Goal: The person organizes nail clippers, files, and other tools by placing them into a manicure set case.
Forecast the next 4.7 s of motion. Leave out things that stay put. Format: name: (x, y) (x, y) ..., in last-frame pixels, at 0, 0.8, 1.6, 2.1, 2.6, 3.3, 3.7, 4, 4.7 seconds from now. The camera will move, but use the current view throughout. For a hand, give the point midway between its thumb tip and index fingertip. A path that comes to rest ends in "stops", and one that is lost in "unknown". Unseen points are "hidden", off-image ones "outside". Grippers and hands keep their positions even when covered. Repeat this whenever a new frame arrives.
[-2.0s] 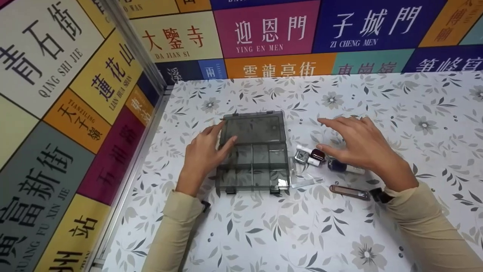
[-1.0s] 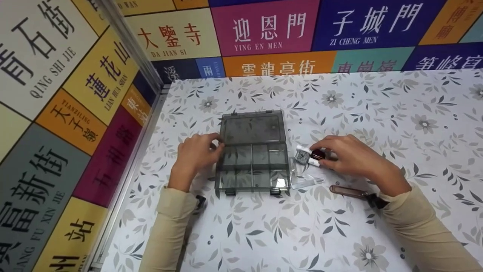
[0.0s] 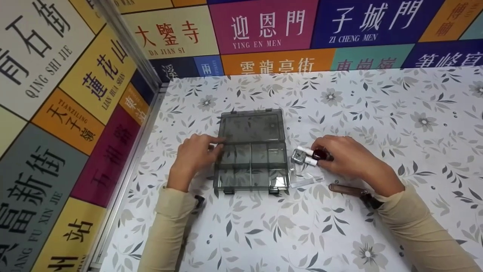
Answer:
dark red nail polish bottle: (314, 153) (314, 152) (307, 140) (294, 142) (280, 144) (263, 144) (253, 149) (248, 153) (239, 158)
right hand: (320, 154) (320, 152) (312, 141) (301, 141) (285, 143) (269, 144) (260, 149) (254, 152) (244, 156)

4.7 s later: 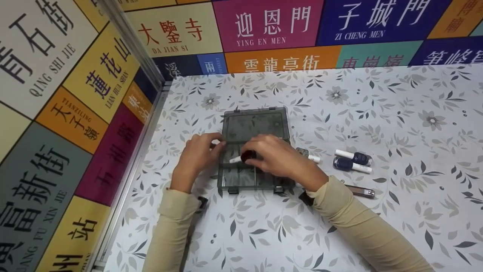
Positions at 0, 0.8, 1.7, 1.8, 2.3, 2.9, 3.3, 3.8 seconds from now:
right hand: (249, 155) (263, 152) (300, 144) (302, 146) (303, 151) (307, 152) (308, 153) (310, 146)

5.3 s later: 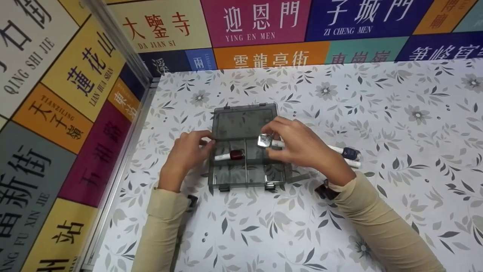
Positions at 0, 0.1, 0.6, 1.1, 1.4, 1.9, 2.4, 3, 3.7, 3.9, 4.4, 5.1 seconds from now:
clear square nail polish bottle: (269, 142) (267, 142) (253, 144) (240, 147) (233, 147) (227, 147) stops
right hand: (270, 139) (268, 140) (254, 142) (243, 144) (235, 144) (239, 144) (246, 144) (263, 150) (295, 150) (304, 150) (326, 147) (347, 149)

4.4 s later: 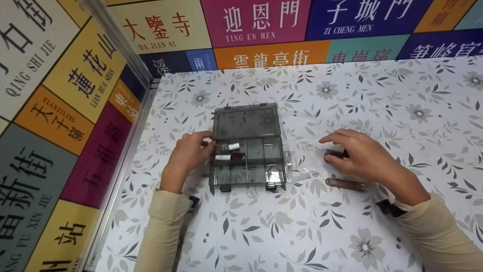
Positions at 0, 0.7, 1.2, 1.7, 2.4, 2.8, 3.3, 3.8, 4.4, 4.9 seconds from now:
dark blue nail polish bottle: hidden (345, 150) (345, 150) (345, 149) (329, 141) (314, 143) (297, 143) (282, 143) (267, 147) (266, 148)
right hand: (327, 147) (348, 148) (352, 151) (352, 150) (337, 141) (322, 142) (306, 141) (291, 142) (276, 145) (274, 147)

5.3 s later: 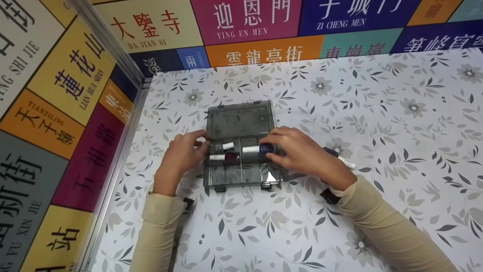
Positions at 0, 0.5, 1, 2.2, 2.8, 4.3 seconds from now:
dark blue nail polish bottle: (337, 157) (337, 157) hidden hidden (331, 152) (327, 151)
right hand: (268, 147) (268, 149) (271, 146) (316, 142) (327, 149) (324, 148)

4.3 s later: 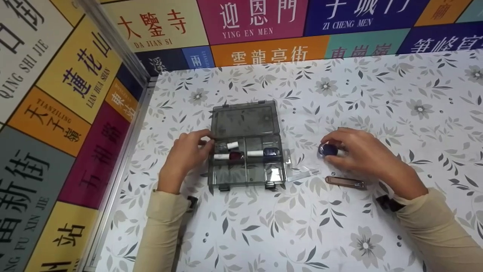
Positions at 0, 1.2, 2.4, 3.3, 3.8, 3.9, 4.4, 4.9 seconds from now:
dark blue nail polish bottle: (332, 151) (294, 150) (269, 150) (261, 154) stops
right hand: (328, 148) (290, 147) (266, 148) (269, 145) (277, 143) (279, 143) (284, 141) (301, 147)

